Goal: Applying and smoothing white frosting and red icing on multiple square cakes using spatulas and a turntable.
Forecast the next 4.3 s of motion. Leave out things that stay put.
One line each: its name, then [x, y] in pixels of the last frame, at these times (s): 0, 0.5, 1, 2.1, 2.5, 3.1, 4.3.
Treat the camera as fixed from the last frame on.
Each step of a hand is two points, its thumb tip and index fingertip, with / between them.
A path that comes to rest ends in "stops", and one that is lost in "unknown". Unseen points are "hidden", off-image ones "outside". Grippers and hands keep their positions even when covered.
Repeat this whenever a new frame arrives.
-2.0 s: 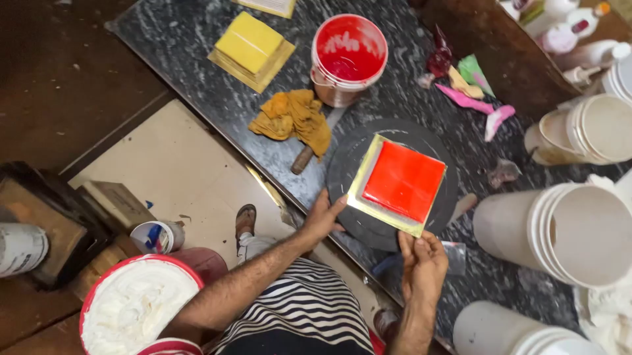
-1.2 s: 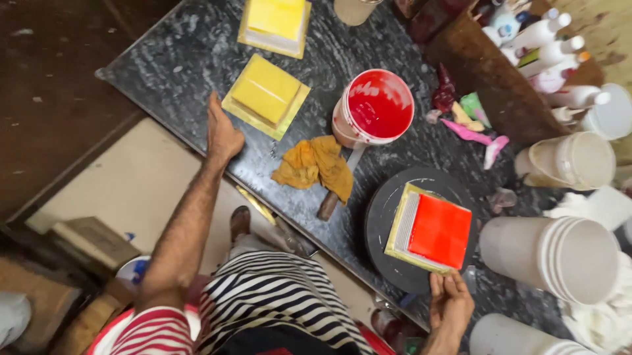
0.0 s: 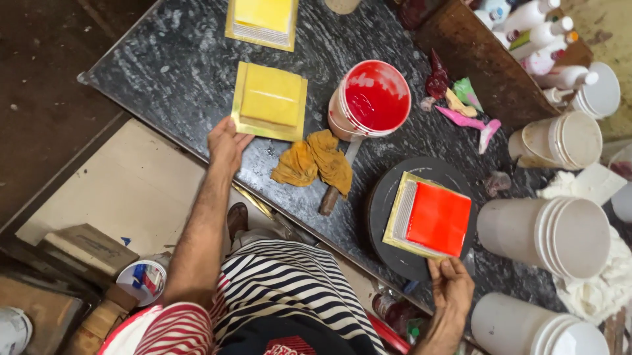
red-topped square cake on gold board: [433, 218] [276, 133] [220, 100] stops
yellow square sponge cake on gold board: [271, 99] [5, 115] [192, 135] [444, 208] stops
round white bucket lid: hidden hidden hidden hidden hidden outside [345, 116]
left hand: [231, 120]/[237, 114] outside [157, 192]/[161, 178] [361, 195]/[353, 188] [351, 159]/[338, 143] [388, 92]/[409, 78] unknown
right hand: [447, 261]/[445, 250] [312, 175]/[305, 158] [273, 170]/[267, 154] outside outside outside [352, 147]/[378, 140]

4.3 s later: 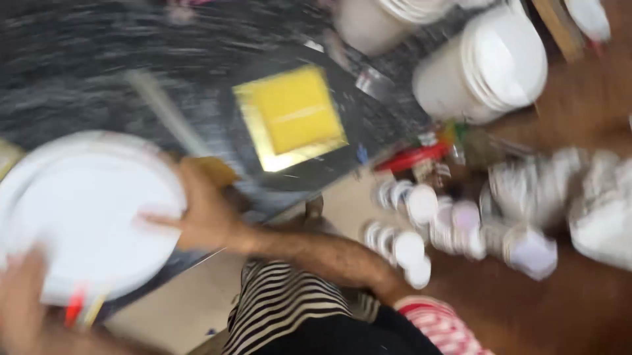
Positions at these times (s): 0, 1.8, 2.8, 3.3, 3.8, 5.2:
round white bucket lid: [89, 215] [430, 283] hidden hidden hidden hidden
orange wiping cloth: [210, 172] [210, 172] [210, 172] [167, 203] [279, 256] [271, 251]
blue-handled icing spatula: [361, 154] hidden [397, 124] [434, 181] [264, 324] [351, 320]
right hand: [143, 220]/[158, 163] [421, 281]/[417, 278] [360, 138]/[366, 124] [409, 183]/[409, 166] [306, 256]/[298, 245] [343, 269]/[345, 261]

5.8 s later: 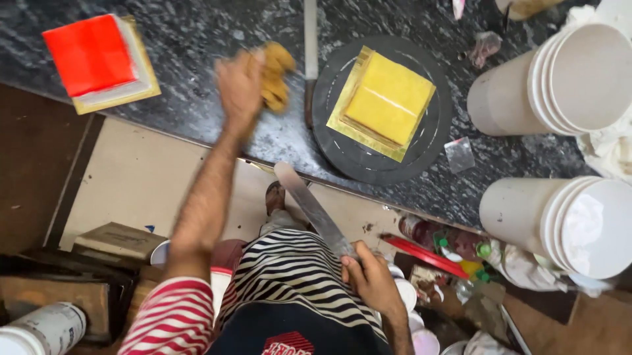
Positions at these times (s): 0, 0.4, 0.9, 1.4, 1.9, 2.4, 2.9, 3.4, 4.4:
orange wiping cloth: [274, 75] [263, 99] [260, 105] [256, 106] stops
blue-handled icing spatula: [324, 225] [323, 221] [544, 292] outside [597, 330] [518, 253] [548, 307] [542, 309] [501, 306]
white bucket of white frosting: [558, 222] [558, 222] [558, 222] [558, 222] [580, 240] [568, 235] [567, 242] [559, 232] [556, 220]
left hand: [263, 55]/[251, 60] [277, 82]/[263, 79] [248, 96]/[251, 99] [561, 190]/[537, 190] [627, 269]/[608, 232] [603, 242]/[573, 208] [594, 257]/[563, 221] [565, 248]/[546, 211] [576, 228]/[545, 204]
right hand: [345, 257]/[351, 264] [347, 257]/[349, 258] [512, 329]/[526, 311] outside [593, 335]/[604, 307] [518, 280]/[538, 254] [536, 281]/[549, 269] [489, 285]/[499, 274] [494, 339]/[508, 318]

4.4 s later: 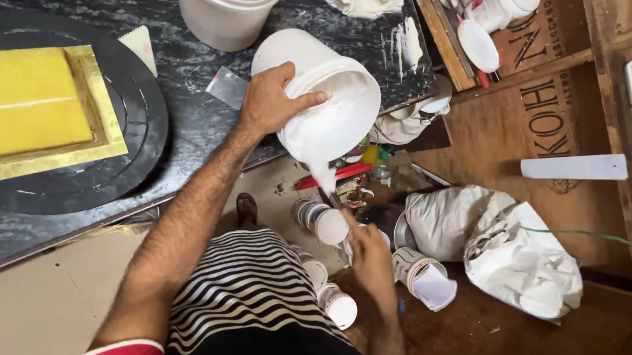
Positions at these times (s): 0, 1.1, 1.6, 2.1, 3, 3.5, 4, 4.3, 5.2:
round dark cake turntable: [59, 110] [59, 110] [59, 110] [51, 120] [44, 116] [44, 121] [41, 123] stops
blue-handled icing spatula: [338, 202] [360, 195] [314, 105] [101, 133] [134, 121] [149, 123] [161, 99] [150, 132] [112, 144]
white bucket of white frosting: [318, 99] [334, 81] [325, 82] stops
left hand: [322, 98]/[290, 94] [315, 68]/[292, 85] [177, 185]/[172, 173] [8, 178]/[11, 168] [74, 193]/[61, 185] [41, 192]/[41, 185] outside/[10, 185] [57, 189]/[58, 186] [61, 192]/[52, 185]
right hand: [350, 233]/[348, 207] [365, 214]/[354, 198] [325, 156]/[323, 107] [151, 167]/[123, 140] [187, 162]/[151, 136] [180, 149]/[141, 128] [199, 138]/[167, 113] [191, 169]/[163, 140] [163, 172]/[129, 150]

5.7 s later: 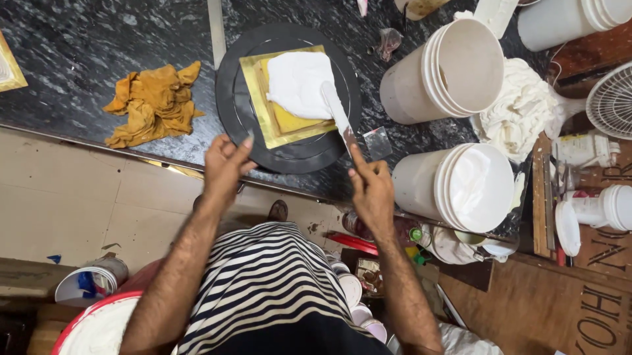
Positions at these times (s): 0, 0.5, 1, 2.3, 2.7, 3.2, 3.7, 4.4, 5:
blue-handled icing spatula: [348, 136] [345, 133] [358, 129] [334, 137] [329, 165] [348, 135] [318, 163] [354, 128] [305, 141]
left hand: [252, 142]/[244, 134] [253, 142]/[246, 134] [276, 166]/[261, 160] [254, 143]/[246, 137] [259, 147]/[252, 141] [247, 143]/[244, 140] [256, 149]/[252, 145] [271, 174]/[258, 161] [279, 183]/[271, 174]
right hand: [352, 171]/[355, 147] [349, 167]/[348, 140] [358, 167]/[361, 142] [341, 174]/[341, 148] [334, 184]/[326, 161] [350, 172]/[354, 146] [323, 193]/[317, 165] [357, 163]/[361, 138] [317, 176]/[315, 148]

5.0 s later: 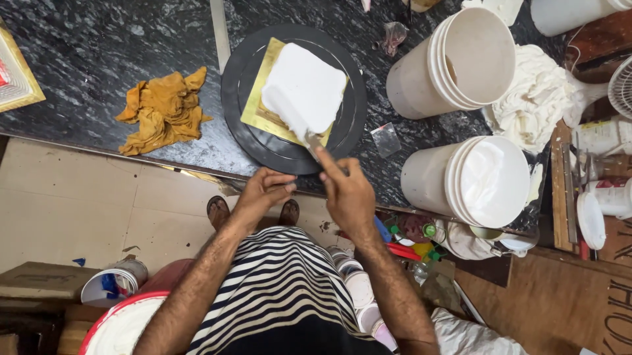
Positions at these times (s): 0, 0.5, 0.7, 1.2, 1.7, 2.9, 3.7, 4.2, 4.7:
orange wiping cloth: [164, 110] [164, 110] [164, 110] [164, 110] [164, 110] [166, 109] [165, 110] [187, 122] hidden
blue-handled icing spatula: [312, 141] [336, 133] [298, 154] [398, 154] [420, 174] [361, 136] [340, 132] [502, 185] [517, 296]
left hand: [288, 184]/[280, 174] [265, 174]/[251, 150] [268, 177]/[254, 153] [260, 115]/[294, 95] [241, 138]/[264, 126] [180, 116]/[164, 97] [174, 109]/[164, 113] [290, 215]/[287, 212] [497, 148]/[464, 142]
right hand: [325, 175]/[322, 148] [340, 170]/[342, 143] [314, 187]/[311, 161] [393, 196]/[403, 168] [410, 216]/[421, 190] [366, 180]/[372, 153] [347, 172]/[349, 146] [477, 215]/[502, 197] [503, 336]/[518, 311]

